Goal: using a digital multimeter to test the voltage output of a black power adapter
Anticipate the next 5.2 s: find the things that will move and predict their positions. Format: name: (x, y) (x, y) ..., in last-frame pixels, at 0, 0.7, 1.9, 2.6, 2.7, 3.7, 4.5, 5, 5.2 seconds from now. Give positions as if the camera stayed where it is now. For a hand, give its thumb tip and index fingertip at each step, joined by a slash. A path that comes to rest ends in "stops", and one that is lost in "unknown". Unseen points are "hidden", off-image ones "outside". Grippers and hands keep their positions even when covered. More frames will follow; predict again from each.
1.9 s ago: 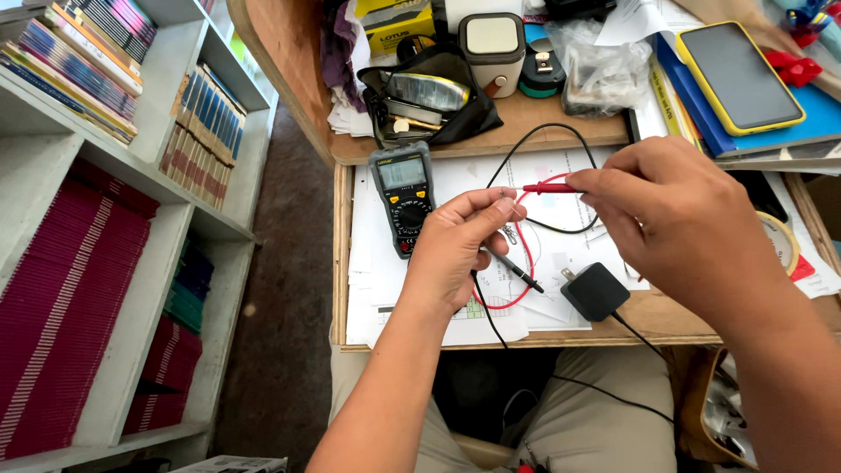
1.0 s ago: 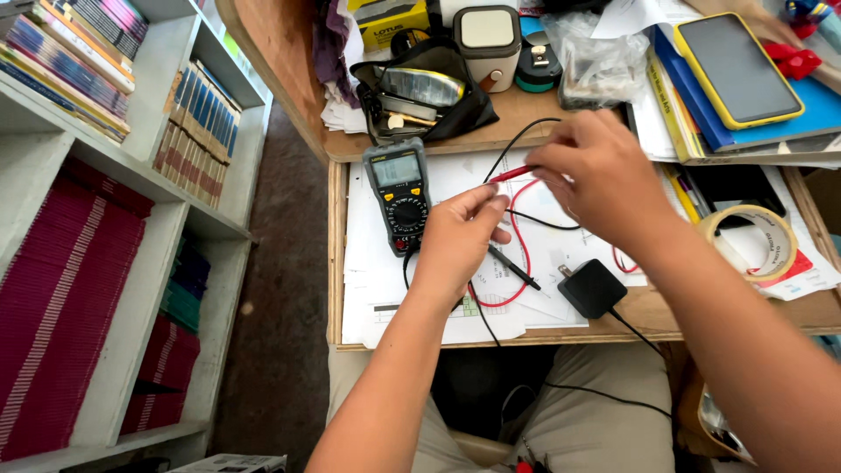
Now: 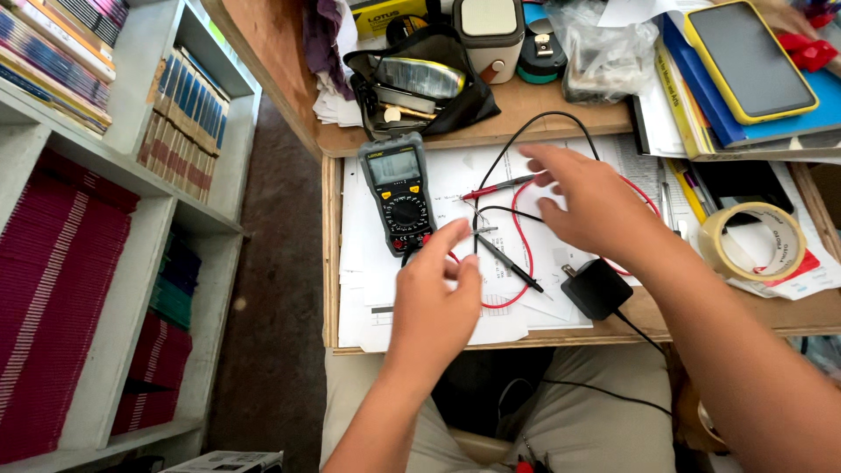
black multimeter probe: (510, 264) (507, 277) (612, 299) (504, 291) (498, 288) (514, 259) (473, 200) (480, 197) (482, 197)
black power adapter cable with barrel plug: (585, 385) (472, 283) (486, 319) (504, 345) (503, 345) (525, 309) (489, 288) stops
left hand: (468, 264)/(466, 221) (450, 339)/(478, 288) (490, 328)/(497, 305) (512, 344)/(507, 342) (511, 347)/(513, 340) (532, 314)/(536, 316) (493, 240)/(497, 242) stops
right hand: (545, 205)/(524, 154) (530, 295)/(514, 271) (626, 303)/(614, 288) (508, 321)/(497, 287) (507, 324)/(499, 292) (534, 235)/(540, 196) (515, 248)/(505, 242) (522, 246)/(513, 241) (523, 249)/(512, 244)

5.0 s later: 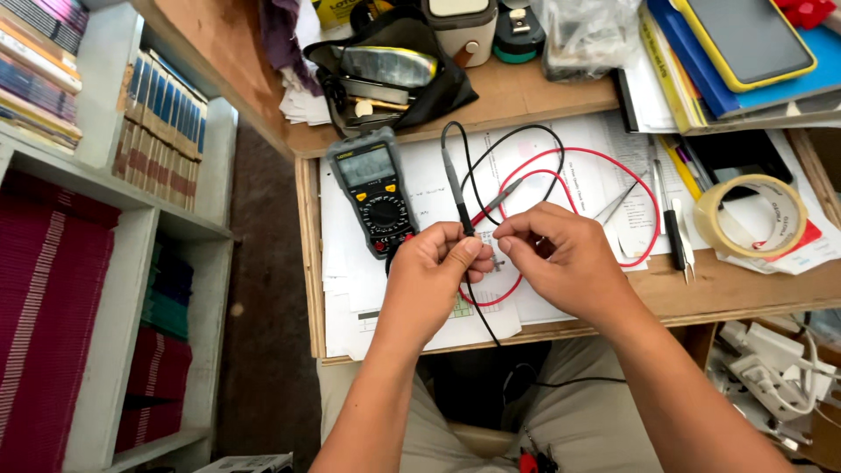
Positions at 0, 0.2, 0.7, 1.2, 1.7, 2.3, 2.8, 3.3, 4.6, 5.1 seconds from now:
black multimeter probe: (457, 193) (459, 193) (464, 196) (473, 196) (473, 197) (477, 198) (479, 197) (466, 199) (466, 206) (464, 210)
black power adapter cable with barrel plug: (472, 292) (473, 291) (474, 294) (477, 298) (478, 298) (482, 298) (490, 306) stops
left hand: (474, 239)/(480, 240) (477, 239)/(482, 240) (481, 242)/(485, 242) (488, 243)/(491, 244) (488, 243)/(492, 243) (492, 244)/(497, 244) (497, 240)/(496, 248) (488, 240)/(494, 258) (491, 249)/(499, 263) (485, 249)/(497, 273)
right hand: (507, 240)/(498, 235) (508, 243)/(496, 239) (511, 251)/(501, 216) (511, 253)/(503, 215) (512, 254)/(503, 210) (511, 252)/(504, 209) (516, 243)/(510, 206) (509, 246)/(496, 220) (570, 271)/(570, 251) (638, 327)/(651, 295)

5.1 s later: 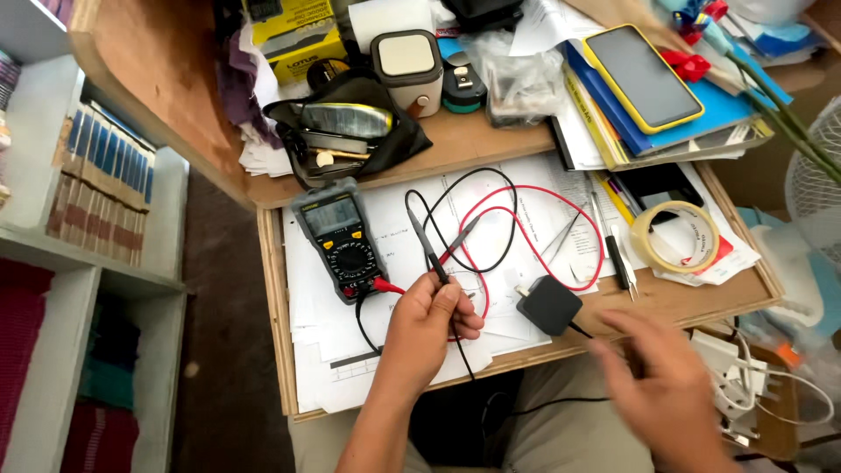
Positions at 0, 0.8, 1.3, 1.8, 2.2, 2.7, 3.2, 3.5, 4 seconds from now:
black power adapter cable with barrel plug: (460, 347) (460, 349) (471, 345) (578, 338) (609, 300) (571, 268) (569, 269) (568, 269) (615, 241)
left hand: (452, 286)/(465, 308) (455, 285)/(466, 302) (459, 272)/(473, 288) (469, 273)/(481, 278) (473, 273)/(483, 282) stops
right hand: (597, 347)/(604, 316) (521, 335)/(535, 281) (645, 385)/(649, 342) (630, 379)/(624, 366) (638, 335)/(637, 316) (582, 287)/(589, 261) (577, 286)/(584, 264) (575, 287)/(581, 264) (643, 267)/(647, 258)

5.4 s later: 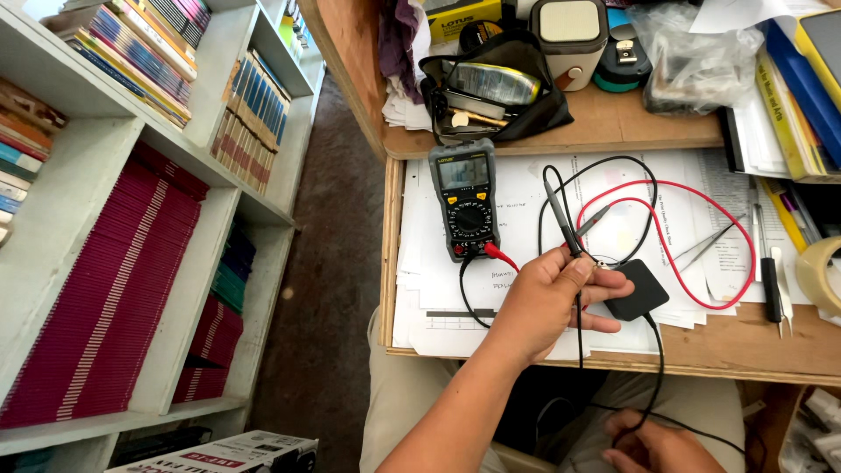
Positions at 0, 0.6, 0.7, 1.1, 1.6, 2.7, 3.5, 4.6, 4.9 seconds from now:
black power adapter cable with barrel plug: (650, 405) (660, 418) (661, 421) (748, 430) (741, 439) outside (744, 395) (787, 245) outside
right hand: (607, 459)/(613, 435) outside outside outside outside/(732, 433) outside (793, 388)/(808, 386) (787, 249)/(798, 233) (821, 216)/outside

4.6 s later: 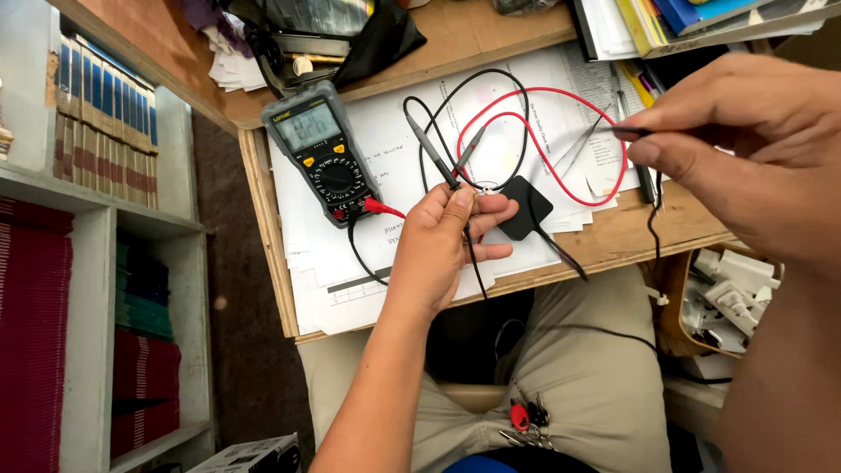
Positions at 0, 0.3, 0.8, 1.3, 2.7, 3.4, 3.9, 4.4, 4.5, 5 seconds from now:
black power adapter cable with barrel plug: (631, 131) (702, 89) (633, 135) (565, 211) (706, 179) (622, 99) (612, 69) (496, 86) (485, 94) (436, 127)
right hand: (627, 137)/(633, 117) (653, 93)/(706, 76) (630, 87)/(632, 66) (578, 211)/(568, 203) (707, 199)/(718, 169) (636, 95)/(645, 72) (609, 78)/(635, 42) (490, 100)/(510, 84) (478, 108)/(496, 90) (444, 142)/(448, 127)

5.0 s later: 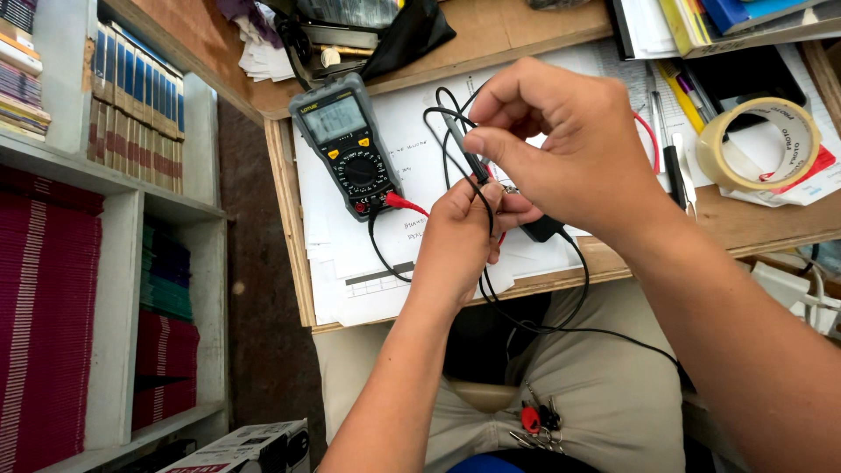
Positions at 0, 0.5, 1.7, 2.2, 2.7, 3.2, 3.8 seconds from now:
black power adapter cable with barrel plug: (467, 121) (482, 107) (593, 162) (552, 216) (663, 232) (652, 163) (620, 169)
right hand: (475, 137)/(481, 122) (489, 121)/(463, 120) (629, 160)/(590, 159) (535, 222)/(530, 208) (689, 253)/(667, 217) (680, 182)/(683, 159) (641, 176)/(642, 151)

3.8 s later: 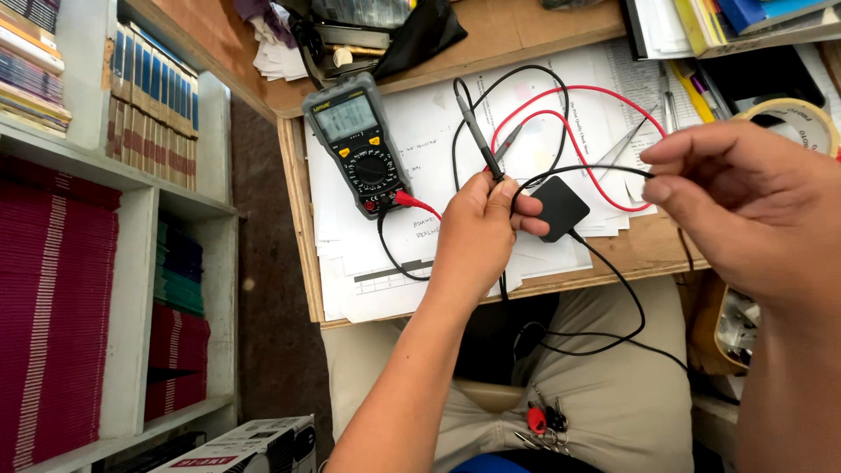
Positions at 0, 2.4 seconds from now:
black power adapter cable with barrel plug: (631, 169) (584, 266)

